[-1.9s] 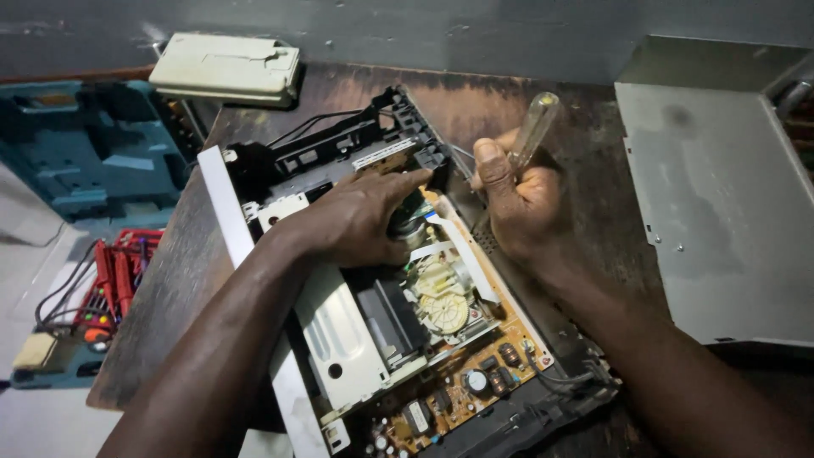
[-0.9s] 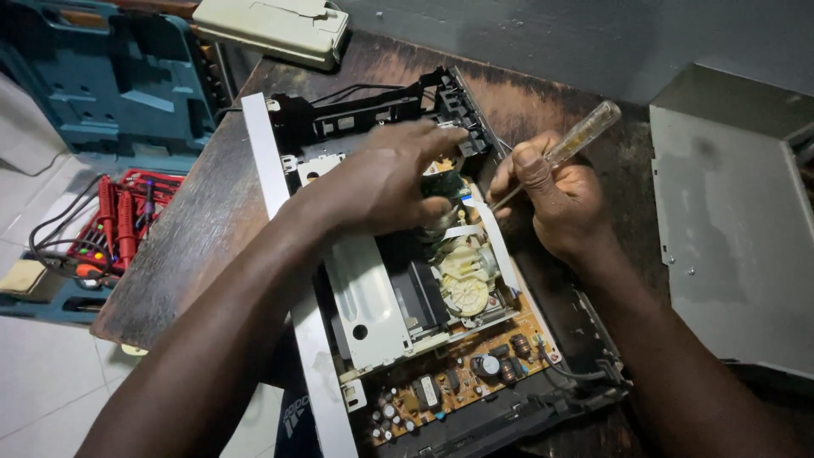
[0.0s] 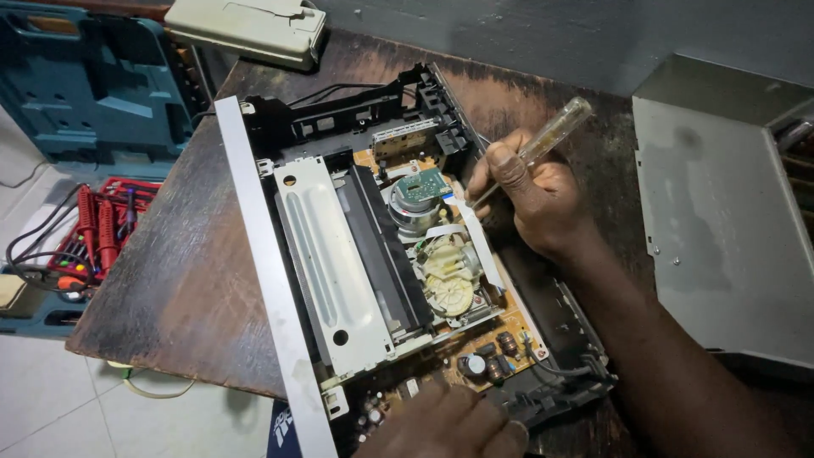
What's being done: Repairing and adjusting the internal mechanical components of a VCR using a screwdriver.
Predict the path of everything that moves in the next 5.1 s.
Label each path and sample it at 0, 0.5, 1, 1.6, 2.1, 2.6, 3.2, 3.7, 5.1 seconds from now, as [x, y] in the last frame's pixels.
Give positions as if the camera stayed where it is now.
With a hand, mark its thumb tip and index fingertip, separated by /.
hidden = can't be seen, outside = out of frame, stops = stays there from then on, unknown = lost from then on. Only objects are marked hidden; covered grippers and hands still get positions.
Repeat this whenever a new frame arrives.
clear-handled screwdriver: [524, 156] [540, 154] [521, 167] [524, 164] [522, 160] [524, 163] [520, 163] [529, 158] [561, 158]
left hand: [516, 442]/[512, 430] outside/[504, 450] outside/[500, 452] [475, 376]/[468, 324] [502, 405]/[488, 351] [486, 387]/[484, 337] [479, 390]/[478, 341] [476, 364]/[475, 307] [475, 348]/[471, 314]
right hand: [493, 152]/[481, 182] [514, 144]/[506, 164] [489, 169]/[486, 186] [491, 165]/[491, 178] [487, 162]/[482, 177] [491, 161]/[482, 181] [487, 159]/[483, 180] [497, 154]/[487, 180] [542, 131]/[523, 171]

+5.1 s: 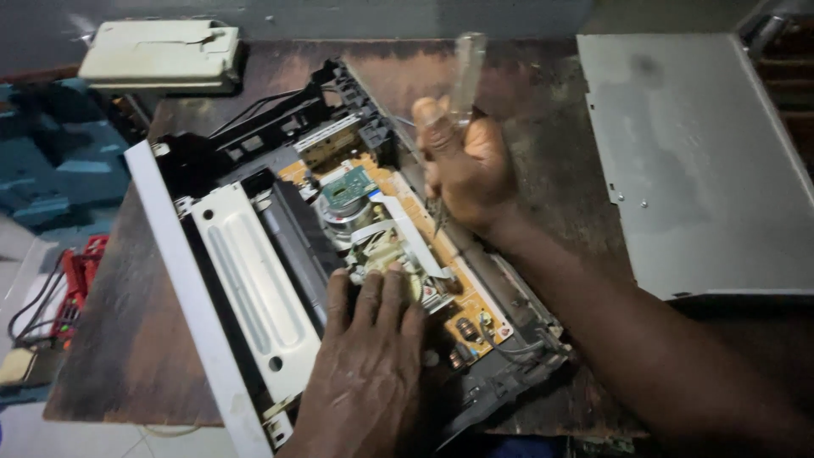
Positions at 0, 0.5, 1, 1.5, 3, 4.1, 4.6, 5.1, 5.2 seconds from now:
clear-handled screwdriver: [455, 130] [455, 128] [450, 121] [461, 112] [452, 118] [446, 122] [485, 255] [486, 276] [491, 275]
open VCR with silver front panel: [340, 271] [332, 268] [339, 258] [338, 256] [348, 256] [344, 266] [353, 259] stops
left hand: [418, 343]/[414, 307] [409, 352]/[409, 306] [411, 319]/[404, 308] [408, 345]/[409, 277] [362, 257]/[362, 222] [299, 299]/[328, 285] [379, 352]/[398, 321] [369, 366]/[361, 325] [366, 359]/[381, 317]
right hand: [424, 107]/[423, 152] [434, 95]/[431, 155] [426, 102]/[430, 165] [450, 86]/[415, 130] [440, 88]/[424, 139] [425, 129]/[396, 156] [464, 266]/[466, 251] [457, 289]/[469, 272] [464, 286]/[473, 272]

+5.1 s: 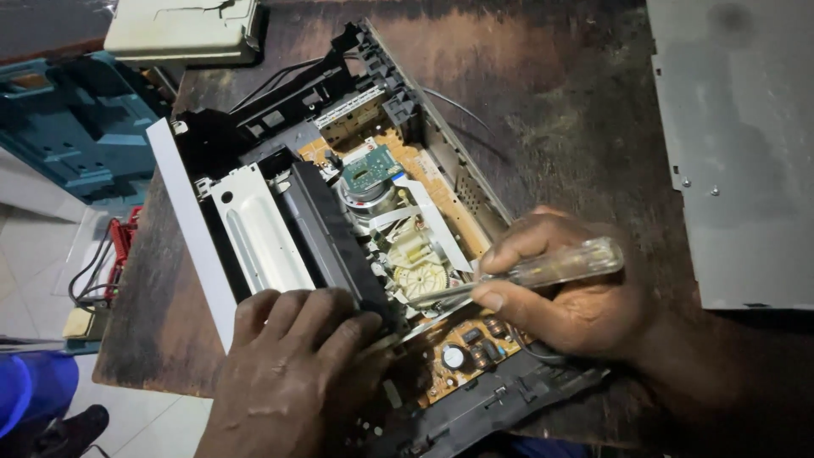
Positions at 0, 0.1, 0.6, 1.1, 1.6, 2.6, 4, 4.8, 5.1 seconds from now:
clear-handled screwdriver: [513, 277] [518, 276] [505, 294] [516, 297] [516, 295] [516, 307] [515, 299] [531, 304] [519, 307]
left hand: [382, 362]/[375, 318] [378, 356]/[396, 312] [377, 393]/[386, 323] [395, 338]/[396, 306] [386, 348]/[392, 304] [386, 349]/[390, 306] [389, 341]/[384, 316] [382, 342]/[366, 357] [331, 362]/[304, 384]
right hand: [479, 290]/[493, 271] [486, 287]/[497, 271] [469, 316]/[477, 283] [477, 319]/[485, 286] [483, 319]/[478, 299] [491, 333]/[473, 312] [484, 329]/[476, 297] [509, 327]/[516, 318] [509, 340]/[491, 326]

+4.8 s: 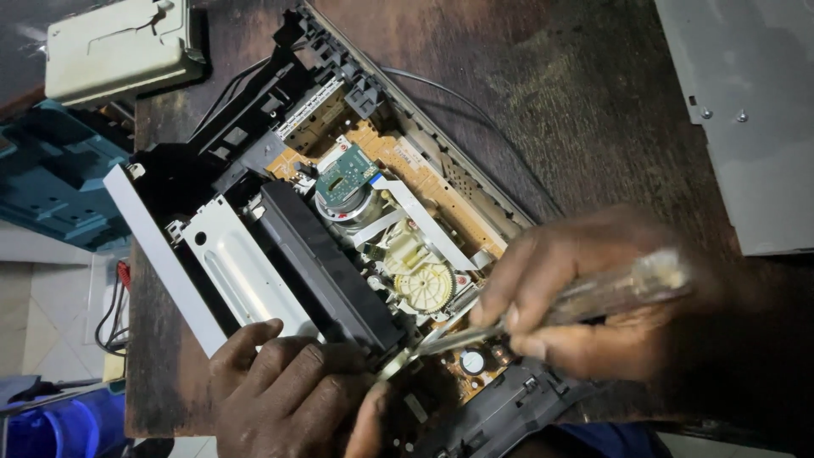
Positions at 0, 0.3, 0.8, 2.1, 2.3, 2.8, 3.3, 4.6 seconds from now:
clear-handled screwdriver: [544, 313] [530, 321] [518, 327] [534, 327] [526, 338] [538, 343] [538, 326] [529, 317]
open VCR with silver front panel: [352, 261] [351, 260] [345, 264] [286, 309] [309, 292] [338, 279] [342, 268] [339, 266]
left hand: [389, 373]/[375, 391] [340, 403]/[317, 430] [335, 409]/[315, 443] outside [344, 410]/[346, 403] [365, 389]/[318, 319] [378, 402]/[359, 400] [374, 382]/[352, 428]
right hand: [523, 342]/[529, 335] [525, 360]/[501, 349] [512, 361]/[491, 351] [572, 374]/[501, 315] [505, 371]/[487, 337] [481, 364]/[448, 325] [474, 349]/[441, 332] [468, 339]/[436, 330]

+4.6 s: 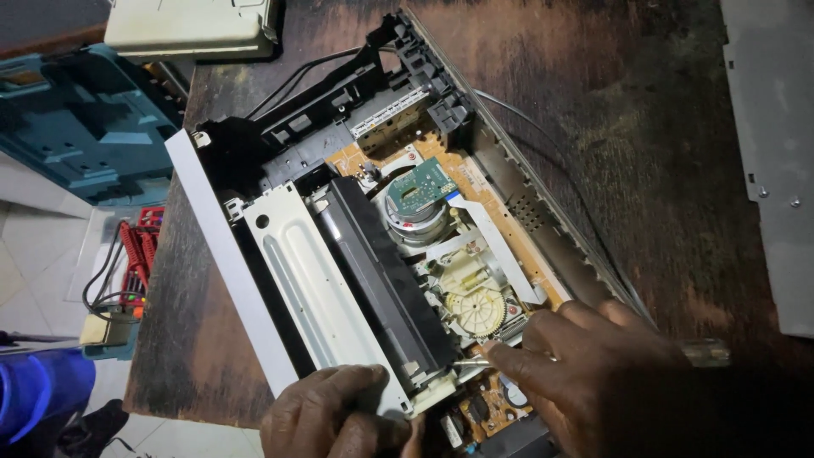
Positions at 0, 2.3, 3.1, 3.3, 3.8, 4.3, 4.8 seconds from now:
clear-handled screwdriver: [585, 356] [591, 350] [591, 355] [591, 353] [596, 351] [600, 352] [606, 358]
left hand: [426, 397]/[399, 441] [271, 332]/[240, 296] [280, 342]/[260, 299] stops
right hand: [515, 368]/[487, 353] [562, 371]/[535, 348] [512, 364]/[494, 355] [520, 363]/[494, 358] [532, 364]/[498, 359] [535, 363]/[507, 340] [538, 353]/[511, 322]

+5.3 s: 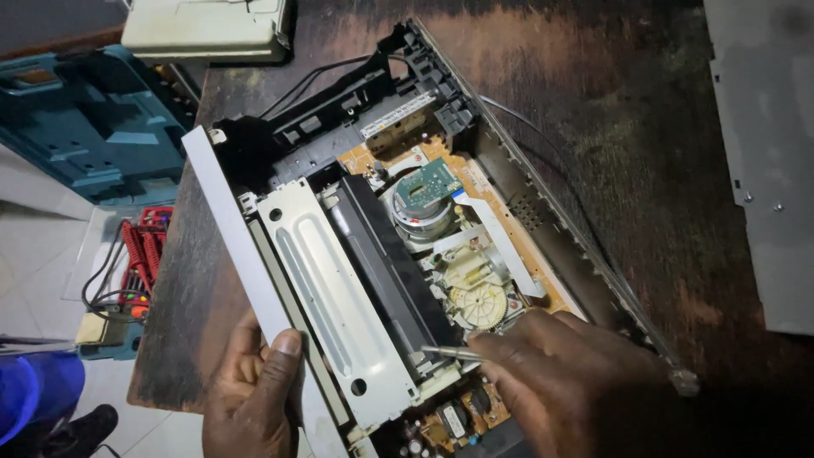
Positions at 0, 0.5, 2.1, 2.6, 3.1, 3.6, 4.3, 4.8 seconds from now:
clear-handled screwdriver: [557, 366] [527, 388] hidden hidden hidden hidden outside outside
open VCR with silver front panel: [411, 274] [414, 275] [387, 285] [386, 287] [385, 285] [402, 278] [409, 274] [414, 270]
left hand: [288, 330]/[275, 290] [291, 329]/[276, 299] [272, 334]/[253, 305] [271, 335]/[252, 311] [272, 333]/[247, 308] [280, 331]/[270, 304] [283, 370]/[282, 318] [320, 388]/[274, 331]
right hand: [493, 369]/[475, 327] [445, 385]/[436, 326] [447, 414]/[430, 326] [448, 419]/[435, 328] [451, 407]/[440, 327] [467, 411]/[448, 360] [452, 425]/[466, 423] [457, 425]/[467, 411]

